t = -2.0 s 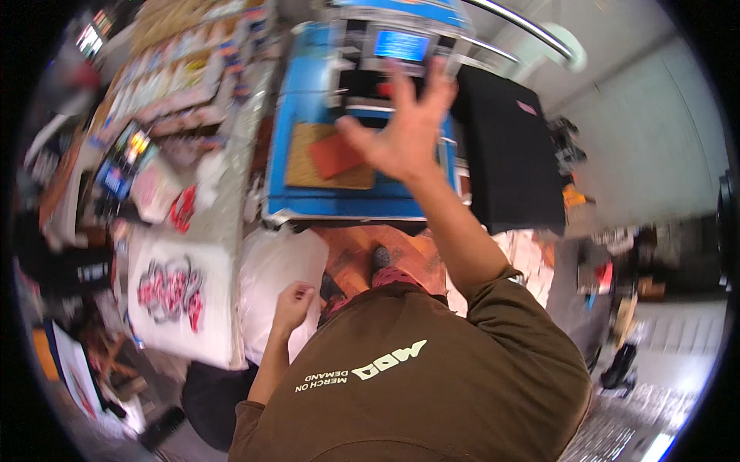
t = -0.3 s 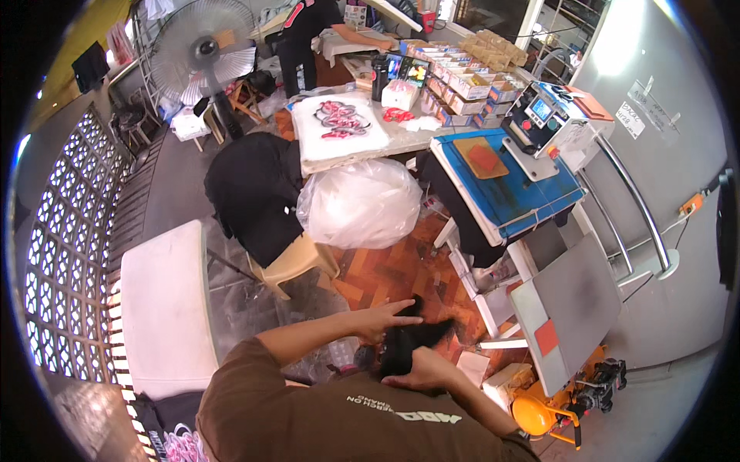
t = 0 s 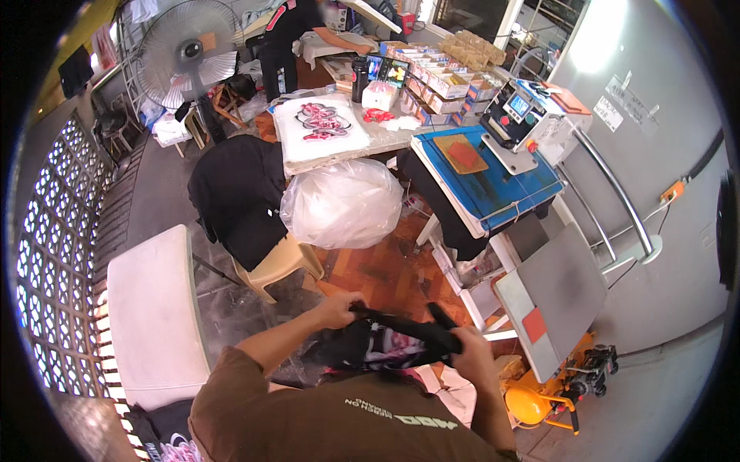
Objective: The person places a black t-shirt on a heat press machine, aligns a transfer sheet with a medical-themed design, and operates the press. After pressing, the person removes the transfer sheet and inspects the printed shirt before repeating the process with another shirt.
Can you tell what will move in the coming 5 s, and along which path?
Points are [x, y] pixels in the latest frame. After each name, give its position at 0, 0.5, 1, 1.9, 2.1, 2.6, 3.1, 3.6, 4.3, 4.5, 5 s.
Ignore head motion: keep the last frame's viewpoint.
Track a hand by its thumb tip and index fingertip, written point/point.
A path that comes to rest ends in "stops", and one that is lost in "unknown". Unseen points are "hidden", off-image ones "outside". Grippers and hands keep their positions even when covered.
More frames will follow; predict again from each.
black t-shirt with pink medical print: [393, 342] [479, 354] [602, 307] [548, 296] [548, 299] [548, 299] [556, 295] stops
left hand: [362, 318]/[374, 306] [411, 309]/[414, 304] [531, 222]/[536, 221] [567, 204]/[565, 202] [573, 218]/[573, 211] [578, 241]/[579, 235] [545, 237]/[543, 234] [484, 263]/[479, 272] [398, 287]/[388, 295] [358, 324]/[351, 334] [406, 280]/[401, 282]
right hand: [452, 355]/[453, 339] [525, 410]/[529, 396] [584, 392]/[586, 384] [615, 305]/[615, 306] [609, 298]/[613, 302] [598, 286]/[602, 287] [587, 328]/[587, 334] [541, 394]/[528, 399] [580, 260]/[591, 265] [579, 261]/[592, 265] [558, 306]/[568, 300]

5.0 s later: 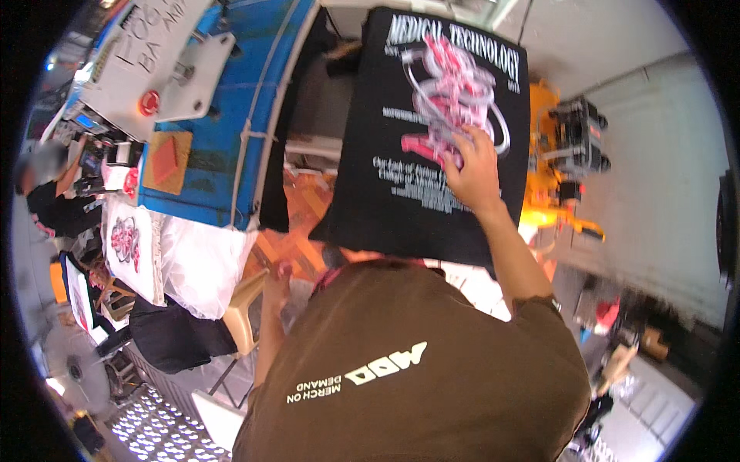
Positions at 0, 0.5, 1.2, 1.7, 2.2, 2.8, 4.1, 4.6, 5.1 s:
blue and white heat press head: [202, 81] [202, 81] [202, 81] [202, 81] [191, 75] [206, 71] [488, 67] [465, 84] [418, 85]
left hand: [288, 267]/[289, 265] [260, 273]/[263, 260] [327, 204]/[333, 206] [304, 226]/[306, 218] [142, 158]/[130, 149] [182, 137]/[157, 125] [252, 312]/[253, 308] [212, 268]/[215, 265] [159, 188]/[163, 184]
right hand: [448, 156]/[458, 133] [419, 237]/[441, 208] [520, 237]/[510, 229] [431, 225]/[454, 206] [419, 233]/[443, 204] [421, 229]/[447, 200] [595, 124]/[615, 135] [590, 147]/[622, 170] [483, 154]/[524, 158]

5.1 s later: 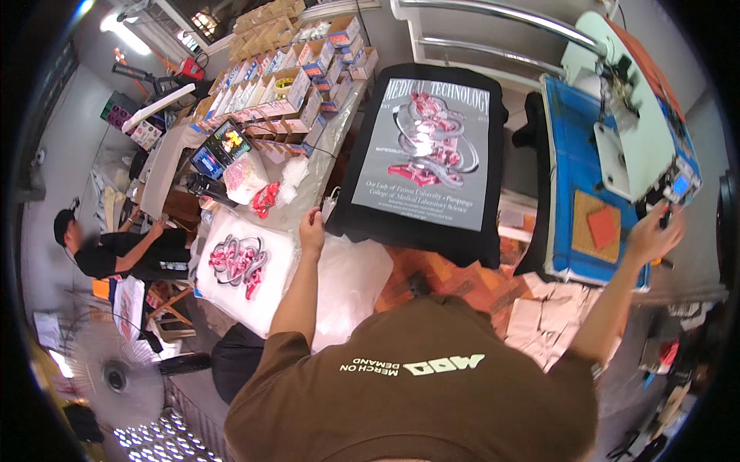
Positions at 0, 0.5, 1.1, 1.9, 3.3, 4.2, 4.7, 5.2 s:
black t-shirt with transfer sheet: [424, 159] [421, 174] [219, 385] outside outside stops
plain black t-shirt: hidden hidden [312, 374] [312, 374] [326, 370] [397, 378] [458, 366] [510, 376]
left hand: [319, 211]/[321, 209] [303, 214]/[309, 215] outside outside [334, 389]/[336, 400] [405, 404]/[393, 376] [403, 393]/[390, 373] [510, 387]/[505, 376]
right hand: [655, 205]/[665, 206] [532, 221]/[520, 213] [63, 267]/[76, 271] [296, 434]/[284, 430] [432, 355]/[437, 348] [432, 334]/[426, 334] [467, 377]/[464, 372] [525, 380]/[529, 378]

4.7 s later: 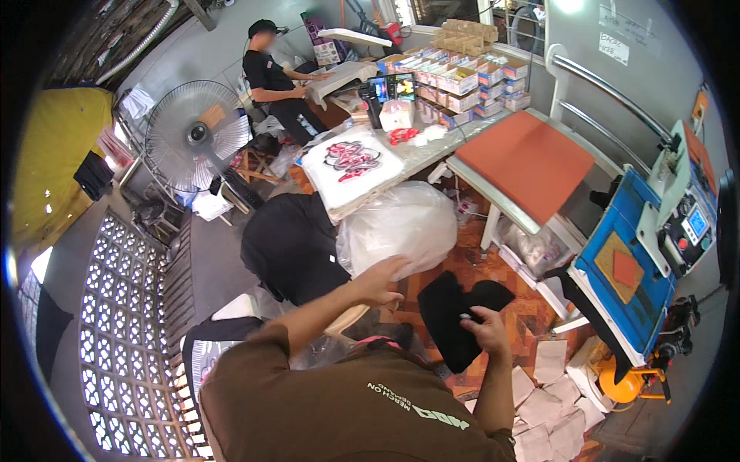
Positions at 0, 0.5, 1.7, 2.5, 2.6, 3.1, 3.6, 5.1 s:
plain black t-shirt: [457, 318] [495, 361] [438, 265] [483, 163] [485, 158] [501, 119] [515, 173] [502, 168]
left hand: [403, 293]/[411, 260] [492, 357]/[494, 342] [410, 221]/[413, 216] [414, 120]/[418, 114] [414, 115]/[419, 107] [426, 82]/[427, 83] [458, 150]/[457, 170] [441, 166]/[441, 167]
right hand: [461, 324]/[461, 317] [502, 378]/[508, 375] [476, 309]/[486, 306] [566, 251]/[567, 240] [575, 240]/[577, 230] [615, 193]/[615, 188] [560, 225]/[554, 235] [631, 263]/[645, 260]

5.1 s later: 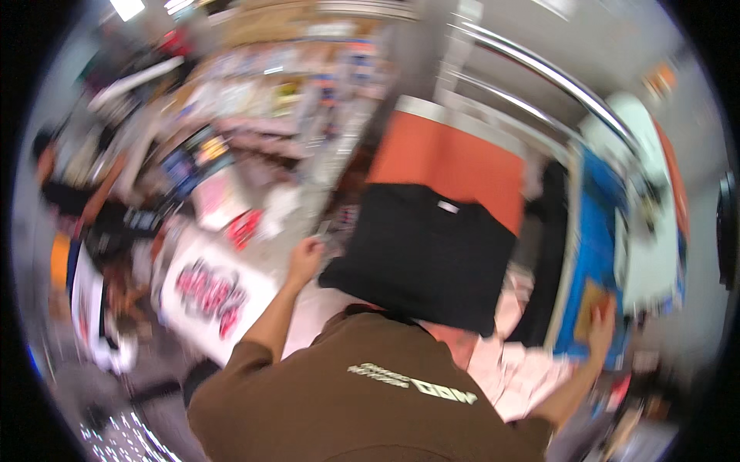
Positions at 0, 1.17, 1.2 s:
small red rubber pad: [600, 308] [414, 185] [418, 179]
left hand: [321, 251]/[321, 248] [393, 179]/[399, 169] [398, 176]/[404, 166]
right hand: [600, 309]/[612, 295] [466, 206]/[474, 196] [463, 207]/[472, 196]

